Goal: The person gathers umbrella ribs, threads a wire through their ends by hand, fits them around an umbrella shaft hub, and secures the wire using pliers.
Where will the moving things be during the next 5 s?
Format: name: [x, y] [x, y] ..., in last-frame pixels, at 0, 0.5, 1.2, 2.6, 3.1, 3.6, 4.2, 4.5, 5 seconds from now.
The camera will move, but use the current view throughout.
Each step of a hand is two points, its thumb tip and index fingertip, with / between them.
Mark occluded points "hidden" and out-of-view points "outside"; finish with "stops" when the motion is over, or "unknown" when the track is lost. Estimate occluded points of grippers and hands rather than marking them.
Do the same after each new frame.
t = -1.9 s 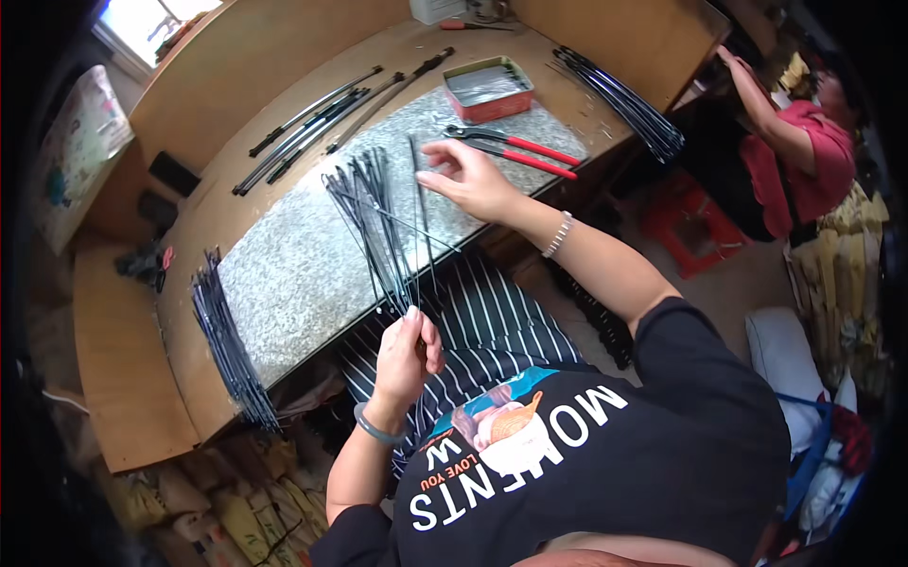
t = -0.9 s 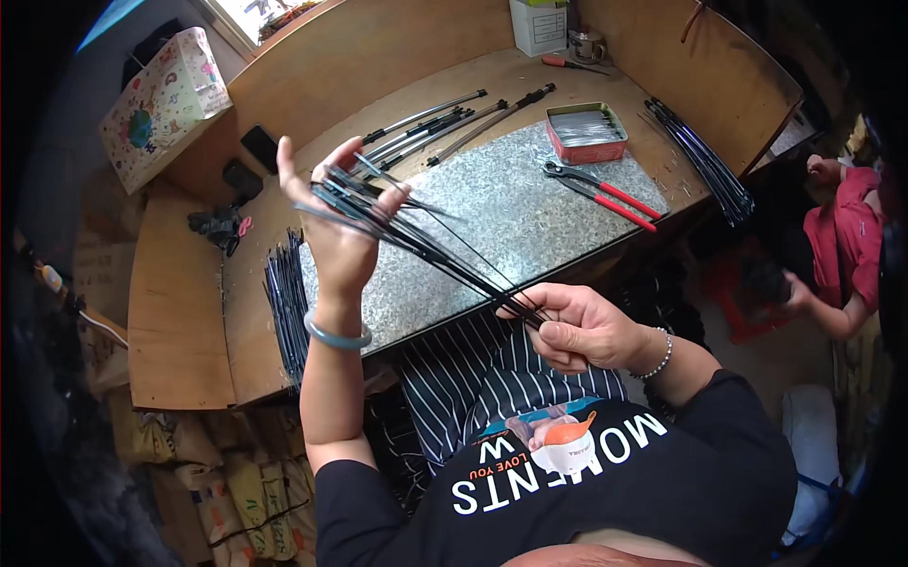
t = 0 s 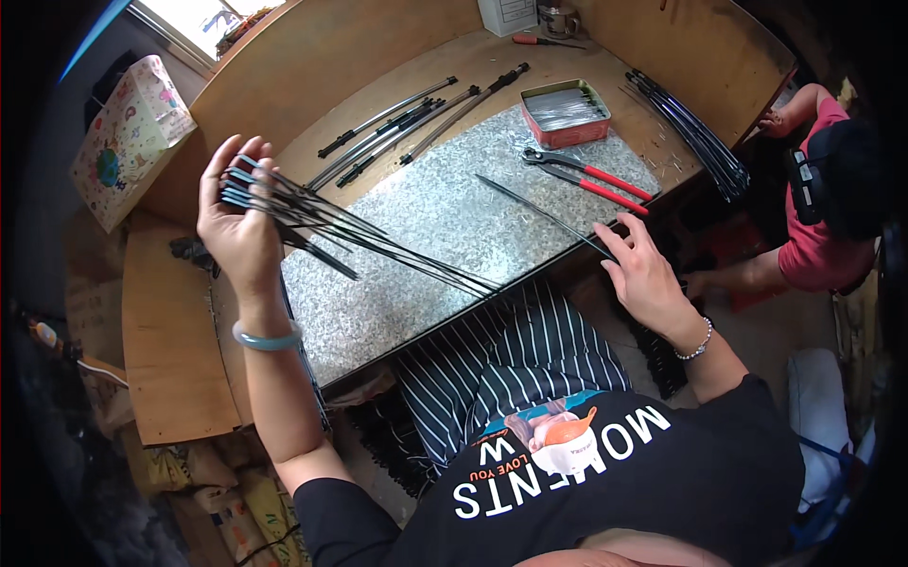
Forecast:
bundle of black umbrella ribs: [348, 234] [391, 228] [419, 232] [433, 216] [445, 197] [454, 209] [447, 186] [435, 188] [493, 228]
left hand: [263, 161]/[240, 137] [361, 165]/[339, 128] [366, 185]/[331, 147] [361, 175]/[326, 148] [366, 170]/[333, 142] [370, 160]/[302, 112] [456, 192]/[344, 146] [344, 182]/[341, 168] [460, 196]/[467, 196]
right hand: [608, 267]/[604, 239] [573, 265]/[562, 271] [529, 318]/[506, 319] [528, 302]/[510, 299] [524, 305]/[502, 285] [525, 316]/[501, 294] [543, 229]/[493, 236] [547, 232]/[496, 241] [525, 303]/[533, 296]

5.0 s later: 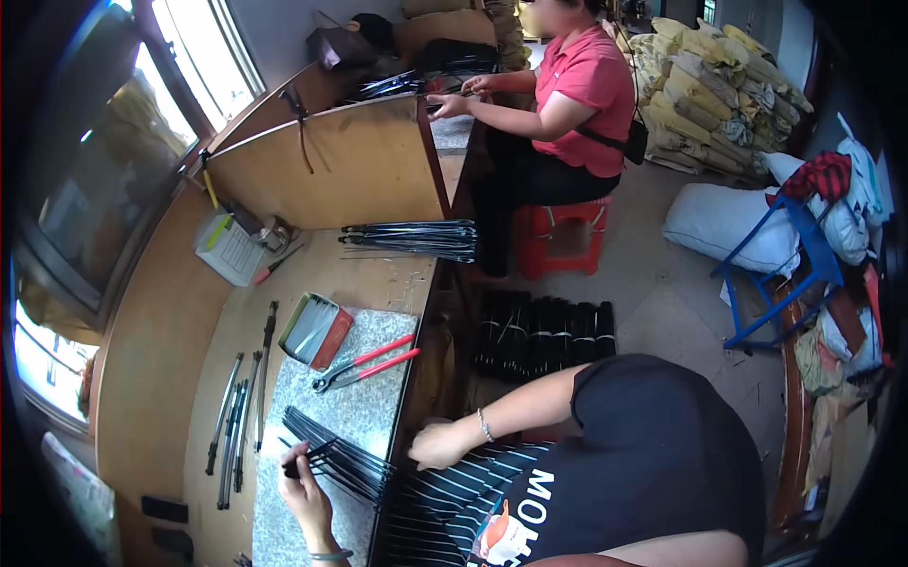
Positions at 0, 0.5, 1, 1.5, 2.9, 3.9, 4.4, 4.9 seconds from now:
left hand: [299, 455]/[304, 450] [320, 476]/[306, 461] [345, 473]/[335, 456] [337, 475]/[338, 448] stops
right hand: [421, 468]/[423, 457] [334, 473]/[323, 467] [339, 465]/[331, 463] [342, 461]/[327, 457] [341, 445]/[327, 447] stops

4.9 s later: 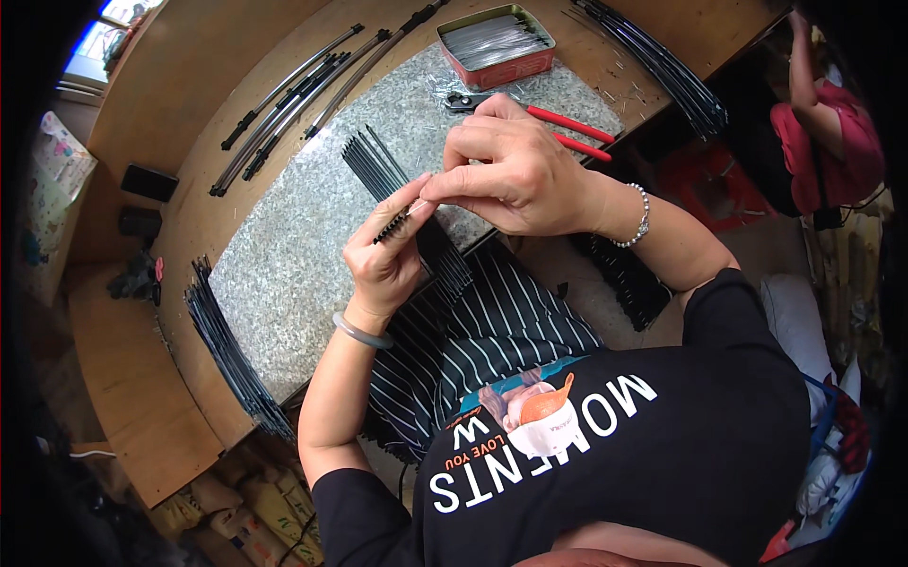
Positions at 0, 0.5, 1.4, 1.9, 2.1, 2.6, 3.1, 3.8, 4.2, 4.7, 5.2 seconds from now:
bundle of black umbrella ribs: [404, 215] [408, 217] [409, 215] [403, 213] [405, 215] [409, 218] [410, 211] [428, 232] [459, 289] [415, 353] [411, 356]
thin silver wire: [417, 201] [411, 206] [414, 209] [406, 211] [411, 213] [412, 220] [414, 263] [489, 258] [523, 333] [392, 478] [389, 476]
left hand: [411, 217]/[438, 196] [412, 219]/[437, 201] [415, 214]/[439, 197] [415, 221]/[440, 200] [414, 223]/[439, 202] [424, 223]/[443, 209] [422, 256]/[434, 223] [466, 308]/[454, 221] [503, 310]/[465, 249] [451, 411]/[436, 366] [444, 417]/[434, 370]
right hand: [449, 199]/[435, 191] [448, 202]/[433, 191] [450, 207]/[429, 197] [439, 208]/[420, 199] [446, 224]/[427, 208] [441, 221]/[412, 211] [444, 258]/[425, 241] [482, 39]/[483, 42] [503, 88]/[505, 86] [492, 236]/[477, 226] [488, 238]/[472, 228]

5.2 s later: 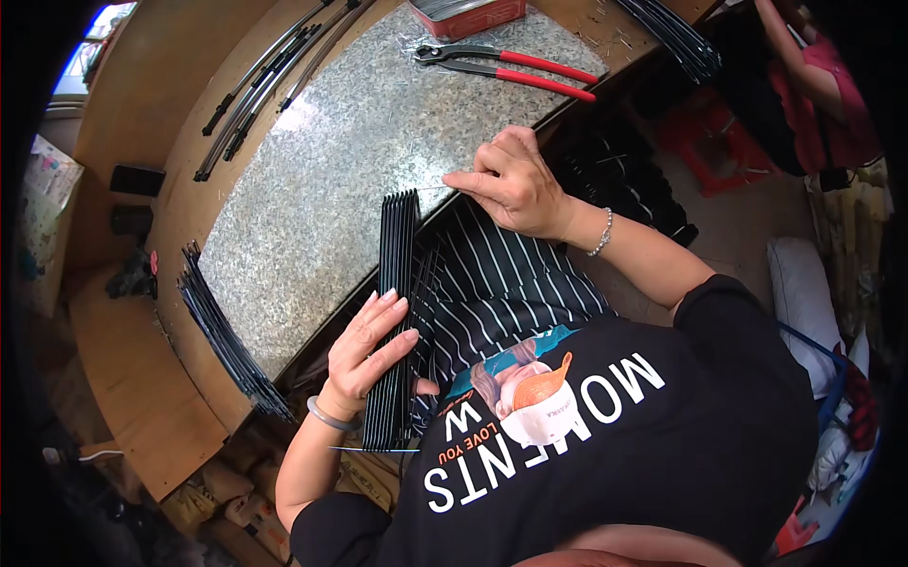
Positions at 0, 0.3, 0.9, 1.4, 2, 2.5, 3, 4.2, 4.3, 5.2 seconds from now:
bundle of black umbrella ribs: [393, 319] [394, 320] [392, 318] [414, 329] [402, 175] [402, 243] [398, 238] [344, 223] [327, 229] [312, 243]
umbrella shaft with black hub: [324, 50] [324, 50] [324, 50] [324, 50] [324, 50] [343, 16] [109, 227] [272, 321] [269, 315] [290, 309]
thin silver wire: [375, 449] [375, 451] [373, 446] [383, 456] [351, 119] [329, 248] hidden [253, 230] [240, 243] [225, 244]
left hand: [432, 383]/[417, 332] [426, 378]/[413, 332] [429, 384]/[414, 335] [422, 379]/[427, 349] [421, 226]/[432, 163] [276, 100]/[263, 86] unknown
right hand: [469, 191]/[450, 180] [470, 190]/[450, 179] [470, 189]/[449, 181] [459, 206]/[433, 200] [434, 292]/[402, 274] [421, 274]/[404, 267] [407, 273]/[404, 273] [350, 259]/[355, 263] [335, 268]/[341, 270] [325, 269]/[339, 277]

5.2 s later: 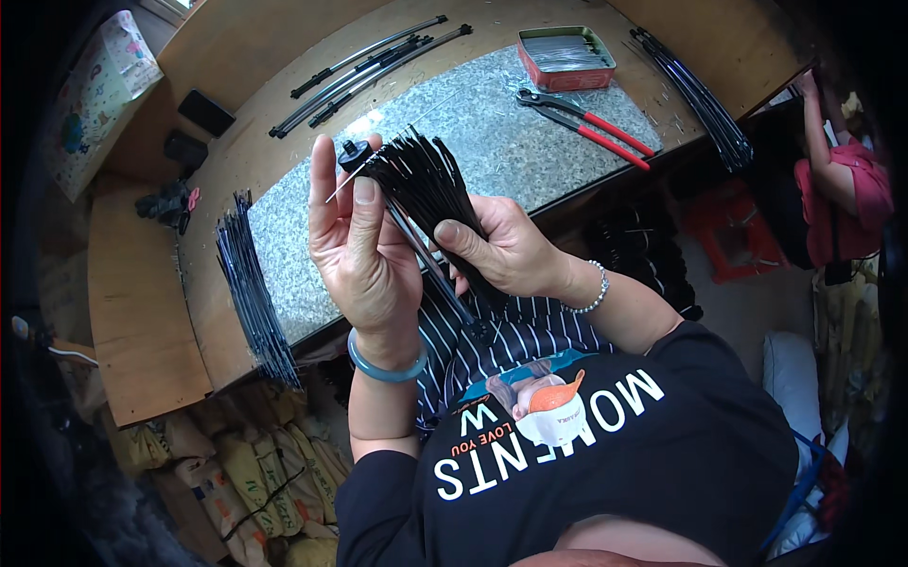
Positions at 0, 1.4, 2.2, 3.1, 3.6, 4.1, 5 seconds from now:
bundle of black umbrella ribs: [433, 206] [442, 206] [445, 202] [445, 211] [448, 219] [444, 230] [421, 259]
umbrella shaft with black hub: [416, 244] [440, 217] [446, 204] [453, 207] [456, 214] [453, 227] [429, 240]
thin silver wire: [350, 177] [391, 170] hidden hidden hidden [432, 188] [446, 242]
left hand: [356, 187]/[325, 139] [350, 160]/[383, 124] [391, 178]/[389, 144] [385, 187]/[382, 152] [385, 206]/[387, 155] [367, 204]/[393, 155] [462, 226]/[426, 183]
right hand: [437, 230]/[431, 247] [439, 227]/[433, 211] [448, 213]/[456, 207] [449, 219]/[452, 192] [453, 212]/[450, 197] [452, 215]/[444, 211] [463, 276]/[469, 207]

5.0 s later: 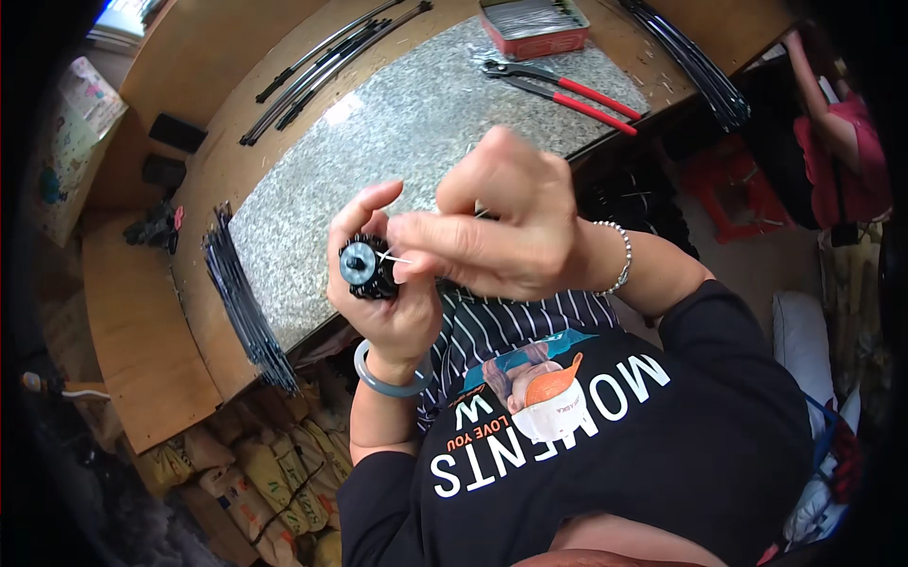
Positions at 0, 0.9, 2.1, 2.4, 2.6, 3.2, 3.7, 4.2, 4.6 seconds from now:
bundle of black umbrella ribs: [375, 275] [343, 246] [348, 231] [348, 246] [345, 254] [349, 264] [347, 261] [338, 271] [469, 145]
umbrella shaft with black hub: [363, 266] [361, 259] [375, 253] [376, 260] [366, 265] [372, 272] [373, 270] [353, 276] [500, 135]
red-handled pliers: [560, 91] [469, 163] [453, 170] [471, 225] [468, 235] [472, 256] [457, 228] [483, 148] [529, 88]
thin silver wire: [393, 258] [336, 205] [336, 204] [348, 226] [352, 234] [352, 250] [343, 236] hidden hidden
left hand: [412, 235]/[372, 190] [350, 193]/[352, 172] [369, 190]/[365, 169] [372, 204]/[367, 181] [372, 212]/[370, 188] [375, 221]/[363, 199] [376, 220]/[363, 197] [299, 224]/[286, 193] [289, 199]/[317, 162]
right hand: [416, 292]/[414, 214] [534, 179]/[525, 144] [535, 169]/[546, 143] [536, 220]/[530, 185] [557, 313]/[539, 281] [554, 301]/[520, 252] [526, 254]/[487, 215] [537, 179]/[538, 147] [462, 182]/[439, 103]

